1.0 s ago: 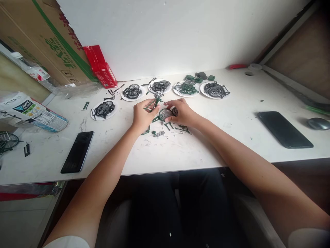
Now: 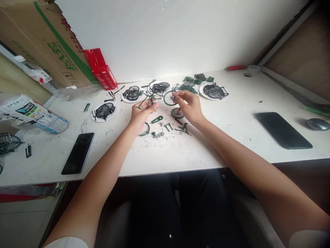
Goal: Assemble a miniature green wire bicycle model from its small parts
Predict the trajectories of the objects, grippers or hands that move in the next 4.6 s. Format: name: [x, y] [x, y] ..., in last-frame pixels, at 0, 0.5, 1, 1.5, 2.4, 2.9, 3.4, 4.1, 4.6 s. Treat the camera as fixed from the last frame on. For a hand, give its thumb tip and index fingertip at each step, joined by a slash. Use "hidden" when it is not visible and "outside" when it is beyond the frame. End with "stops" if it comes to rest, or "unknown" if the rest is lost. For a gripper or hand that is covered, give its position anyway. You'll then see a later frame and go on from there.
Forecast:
miniature green bicycle frame: [147, 102] [150, 103] [153, 104] [153, 104] [155, 106] [155, 106] [156, 108] stops
miniature spoked bicycle wheel: [170, 98] [173, 96] [167, 101] [166, 102] [161, 105] stops
left hand: [161, 104]/[156, 101] [162, 106]/[158, 103] [165, 108]/[160, 107] [165, 108]/[162, 106] [165, 110]/[162, 108] [164, 109]/[161, 108] [165, 111]/[162, 111] stops
right hand: [174, 94]/[172, 96] [175, 95]/[180, 83] [169, 100]/[172, 93] [168, 102]/[168, 96] [164, 105]/[169, 109] [165, 107]/[168, 107] [167, 107]/[169, 110] [165, 106]/[170, 113] [164, 108]/[169, 113]

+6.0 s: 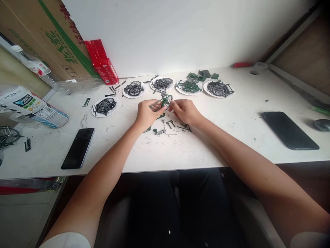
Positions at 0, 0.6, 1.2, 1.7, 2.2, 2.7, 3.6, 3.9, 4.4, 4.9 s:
right hand: [169, 101]/[170, 112] [168, 104]/[171, 105] [170, 101]/[172, 109] [169, 100]/[173, 111] [168, 101]/[174, 108] [169, 106]/[171, 105] [169, 104]/[170, 105] [167, 104]/[169, 104] [169, 102]/[170, 103] [168, 101]/[170, 107]

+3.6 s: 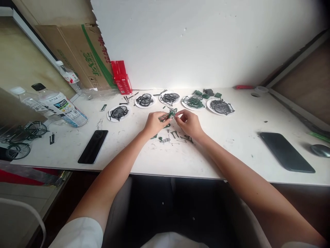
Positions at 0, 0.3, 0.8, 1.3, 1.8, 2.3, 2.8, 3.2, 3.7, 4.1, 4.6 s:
miniature green bicycle frame: [168, 116] [167, 116] [167, 112] [165, 116] [165, 118] [165, 119] [164, 121] [165, 121] [166, 125] [171, 127] [171, 129]
miniature spoked bicycle wheel: [173, 113] [172, 113] [173, 111] [172, 115] [173, 117] [172, 118] [171, 119] [171, 119] [171, 123] [178, 126] [178, 128]
left hand: [173, 119]/[171, 118] [172, 118]/[170, 117] [173, 117]/[170, 116] [172, 120]/[167, 120] [172, 122]/[166, 122] [173, 123]/[169, 121] [171, 125]/[167, 124] [170, 125]/[167, 125] [170, 129]/[167, 130] [179, 133]/[174, 131] [177, 134]/[172, 134]
right hand: [175, 117]/[176, 117] [174, 117]/[175, 117] [176, 115]/[176, 116] [175, 114]/[176, 119] [174, 117]/[175, 121] [175, 117]/[176, 122] [173, 119]/[174, 122] [174, 117]/[174, 125] [173, 125]/[175, 128] [180, 126]/[182, 133] [180, 127]/[182, 136]

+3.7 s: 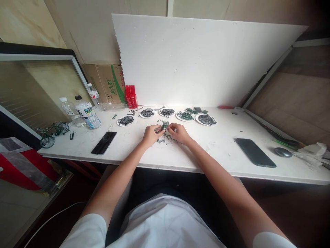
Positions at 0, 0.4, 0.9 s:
left hand: [165, 130]/[162, 132] [171, 133]/[168, 133] [170, 134]/[166, 136]
right hand: [167, 127]/[169, 131] [172, 128]/[174, 135] [173, 130]/[174, 137]

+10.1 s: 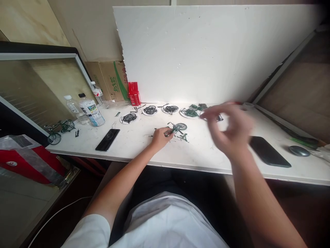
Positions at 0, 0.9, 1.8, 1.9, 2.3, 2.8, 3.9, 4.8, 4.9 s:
right hand: [201, 119]/[199, 114] [177, 130]/[176, 130] [178, 128]/[179, 136] [177, 129]/[178, 134] [177, 131]/[178, 135] [177, 131]/[178, 132] [177, 129]/[179, 136] [177, 132]/[179, 133] [178, 132]/[179, 134]

